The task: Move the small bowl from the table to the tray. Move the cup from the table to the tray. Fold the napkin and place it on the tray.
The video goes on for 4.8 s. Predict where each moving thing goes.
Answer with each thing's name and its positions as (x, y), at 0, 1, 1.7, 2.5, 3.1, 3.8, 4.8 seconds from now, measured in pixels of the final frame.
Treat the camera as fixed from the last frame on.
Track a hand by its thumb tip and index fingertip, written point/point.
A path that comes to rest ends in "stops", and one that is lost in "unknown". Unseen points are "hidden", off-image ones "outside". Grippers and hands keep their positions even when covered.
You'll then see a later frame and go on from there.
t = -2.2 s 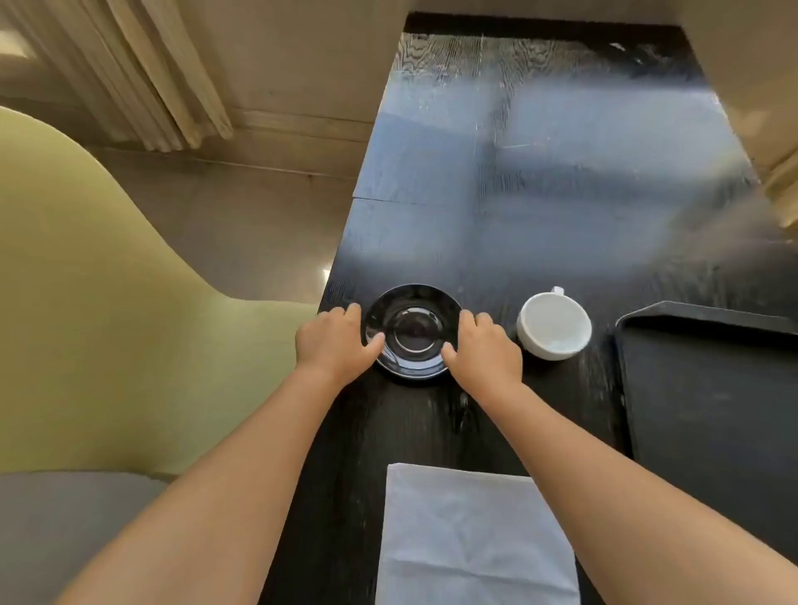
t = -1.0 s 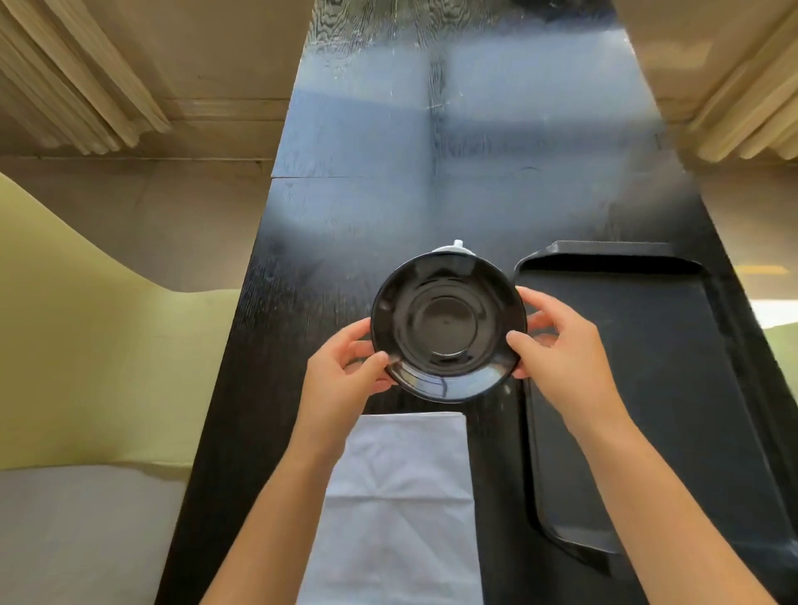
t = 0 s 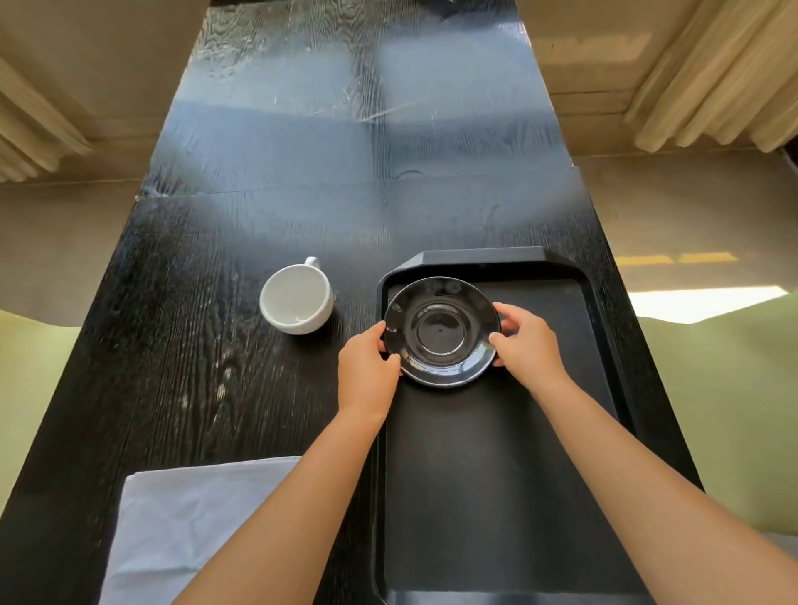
white cup: (297, 298) (297, 298) (304, 307) (444, 551) (445, 546) (415, 567) (415, 567)
white cloth napkin: (193, 543) (193, 543) (193, 543) (193, 543) (193, 543) (193, 543) (224, 556)
left hand: (395, 352)/(387, 313) (265, 292)/(245, 263) (273, 313)/(280, 296) (397, 561)/(405, 511) (401, 563)/(398, 519) outside outside
right hand: (497, 336)/(488, 302) (326, 300)/(340, 259) (332, 308)/(324, 278) (486, 556)/(473, 511) (474, 554)/(475, 504) outside/(255, 582) outside

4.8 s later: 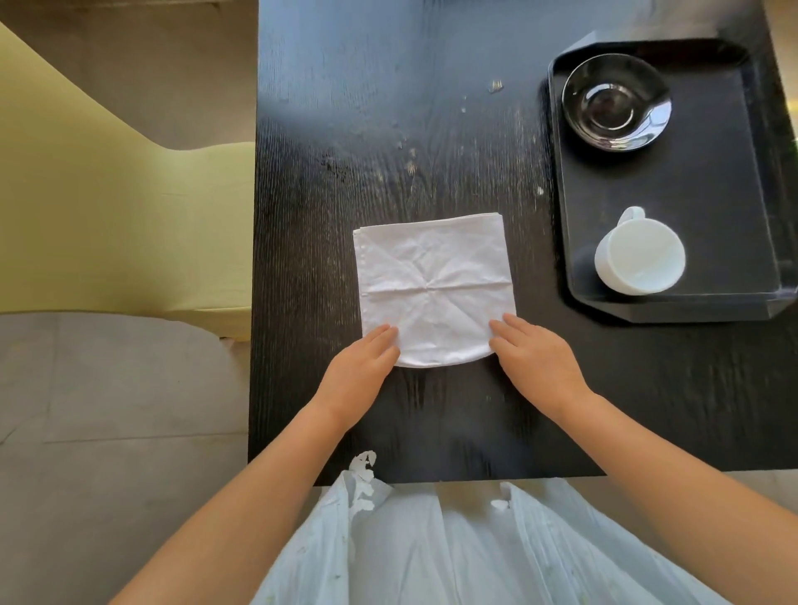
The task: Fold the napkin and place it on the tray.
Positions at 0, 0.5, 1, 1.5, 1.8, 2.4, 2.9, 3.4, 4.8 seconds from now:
white cloth napkin: (435, 289) (437, 284) (436, 281) (435, 279) (438, 279) (437, 280) (440, 282) (526, 205) outside
left hand: (380, 370)/(387, 345) (365, 275)/(368, 263) (373, 247)/(374, 240) (429, 290)/(426, 253) (389, 279)/(373, 248) (372, 283)/(348, 271) (373, 285)/(370, 270) (417, 186)/(419, 186) (701, 99)/(694, 107)
right hand: (528, 367)/(515, 361) (507, 278)/(506, 276) (501, 249)/(503, 245) (448, 289)/(454, 251) (480, 286)/(502, 242) (501, 272)/(511, 264) (504, 271)/(506, 270) (610, 224)/(609, 220) (747, 229)/(768, 230)

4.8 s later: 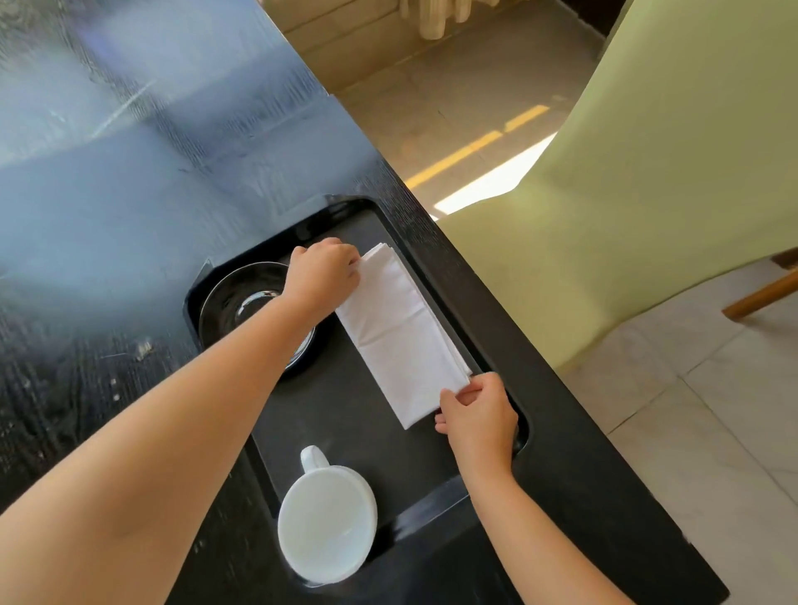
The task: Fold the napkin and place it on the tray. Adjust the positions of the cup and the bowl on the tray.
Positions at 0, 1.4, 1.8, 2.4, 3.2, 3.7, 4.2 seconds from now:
small black saucer-like bowl: (249, 309) (249, 309) (249, 309) (249, 309) (270, 336) (269, 348) (261, 340)
white cup: (327, 521) (330, 512) (327, 469) (326, 455) stops
white cloth napkin: (399, 334) (376, 349) stops
left hand: (345, 266)/(350, 269) (287, 517)/(288, 485) (280, 483)/(282, 456) (221, 418)/(217, 410) (221, 381)/(222, 383) (211, 381)/(215, 397) (389, 371)/(384, 288)
right hand: (449, 385)/(462, 385) (363, 481)/(353, 460) (353, 437)/(344, 427) (338, 358)/(348, 350) (331, 320)/(336, 319) (334, 314)/(340, 314) (420, 409)/(414, 347)

